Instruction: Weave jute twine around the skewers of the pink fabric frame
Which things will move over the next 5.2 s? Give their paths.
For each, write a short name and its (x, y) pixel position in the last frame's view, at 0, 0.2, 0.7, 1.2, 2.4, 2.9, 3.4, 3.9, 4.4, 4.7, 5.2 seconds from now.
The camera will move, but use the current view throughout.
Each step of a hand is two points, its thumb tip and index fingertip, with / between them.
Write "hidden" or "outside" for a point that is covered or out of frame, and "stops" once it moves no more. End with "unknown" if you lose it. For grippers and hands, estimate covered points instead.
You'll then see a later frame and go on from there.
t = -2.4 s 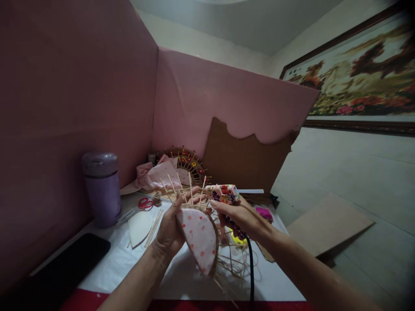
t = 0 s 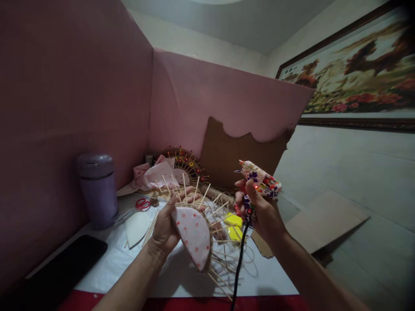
floral hot glue gun: (259, 182) (267, 198) (272, 242) hidden (274, 236) stops
right hand: (246, 180)/(238, 185) (255, 201)/(258, 212) (276, 252)/(276, 238) (246, 214)/(243, 218) (206, 189)/(205, 194) (206, 190)/(204, 193) (208, 191)/(203, 190) (204, 189)/(202, 190) stops

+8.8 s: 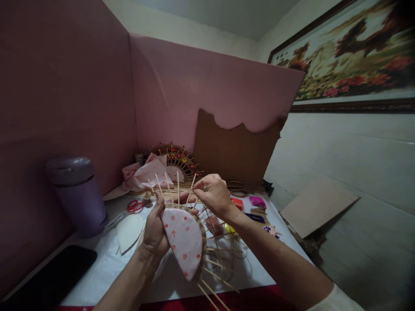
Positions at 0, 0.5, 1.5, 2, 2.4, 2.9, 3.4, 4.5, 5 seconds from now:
pink fabric half-round frame with skewers: (184, 239) (183, 238) (179, 234) (173, 225) (171, 223) (173, 227) (174, 226) (185, 235) (185, 236)
jute twine strand: (217, 246) (217, 245) (233, 239) (229, 251) (222, 247) (226, 237) (225, 233) (232, 254) (230, 253)
left hand: (165, 193)/(185, 190) (166, 193)/(185, 188) (158, 191)/(177, 187) (146, 189)/(171, 183) (142, 188)/(168, 180) (149, 189)/(170, 183) (152, 189)/(171, 182) (164, 192)/(183, 187) (162, 193)/(186, 192)
right hand: (197, 189)/(194, 191) (197, 188)/(190, 189) (245, 202)/(246, 206) (245, 232)/(238, 233) (228, 263)/(230, 267) (239, 255)/(247, 275) (246, 250)/(251, 270) (206, 203)/(206, 204) (214, 198)/(213, 200)

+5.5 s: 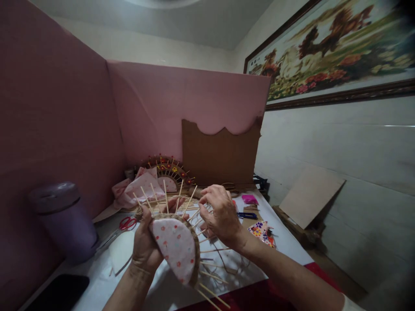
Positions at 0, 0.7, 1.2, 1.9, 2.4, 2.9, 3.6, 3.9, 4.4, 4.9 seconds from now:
pink fabric half-round frame with skewers: (176, 247) (177, 248) (176, 250) (177, 255) stops
left hand: (148, 208)/(171, 198) (147, 208)/(173, 196) (144, 207)/(172, 195) (155, 208)/(178, 205) (158, 208)/(179, 206) (157, 207)/(180, 205) stops
right hand: (202, 205)/(201, 205) (205, 205)/(202, 206) (206, 210)/(197, 208) (204, 199)/(203, 205) (198, 210)/(200, 216) stops

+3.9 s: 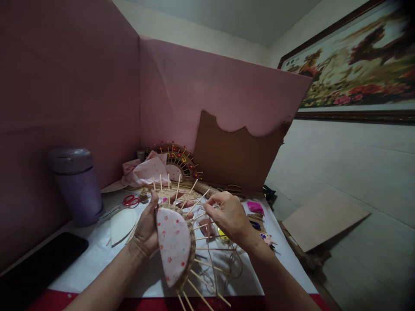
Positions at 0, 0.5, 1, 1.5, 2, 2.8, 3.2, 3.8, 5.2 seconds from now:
pink fabric half-round frame with skewers: (173, 244) (174, 243) (173, 243) (171, 237) (172, 238) (171, 233) (171, 233) (172, 236) (175, 240)
jute twine strand: (209, 251) (210, 252) (210, 252) (210, 251) (211, 253) (213, 255) (213, 255) (214, 253) (218, 250)
left hand: (159, 192)/(182, 191) (162, 191)/(184, 190) (160, 192)/(182, 192) (154, 190)/(176, 187) (157, 191)/(178, 187) (152, 189)/(174, 187) (151, 189)/(173, 188) (155, 190)/(178, 189) (157, 191)/(180, 189)
right hand: (209, 204)/(206, 209) (210, 204)/(208, 210) (209, 203)/(206, 210) (214, 204)/(210, 205) (205, 206)/(203, 207) (207, 208)/(210, 214) (208, 210)/(209, 217) (210, 205)/(211, 208) (208, 203)/(209, 194)

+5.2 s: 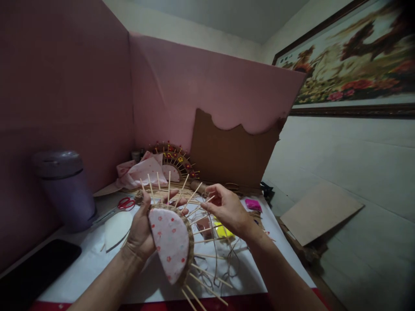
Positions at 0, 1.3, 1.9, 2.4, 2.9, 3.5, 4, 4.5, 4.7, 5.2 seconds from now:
pink fabric half-round frame with skewers: (171, 243) (184, 233) (184, 235) (186, 239) (185, 240) (184, 243) (184, 241) (184, 243) (183, 242) (182, 241)
jute twine strand: (215, 251) (226, 255) (227, 258) (228, 255) (225, 256) stops
left hand: (150, 193)/(175, 190) (157, 194)/(154, 191) (188, 192)/(194, 191) (204, 197)/(208, 195) (205, 209)/(210, 203) (190, 199)/(194, 200) (185, 198)/(189, 199) (198, 206)/(204, 204) (203, 213)/(208, 210) (214, 231)/(220, 229)
right hand: (204, 203)/(205, 194) (208, 197)/(212, 184) (209, 197)/(211, 182) (208, 197)/(210, 181) (206, 200)/(209, 183) (204, 201)/(207, 184) stops

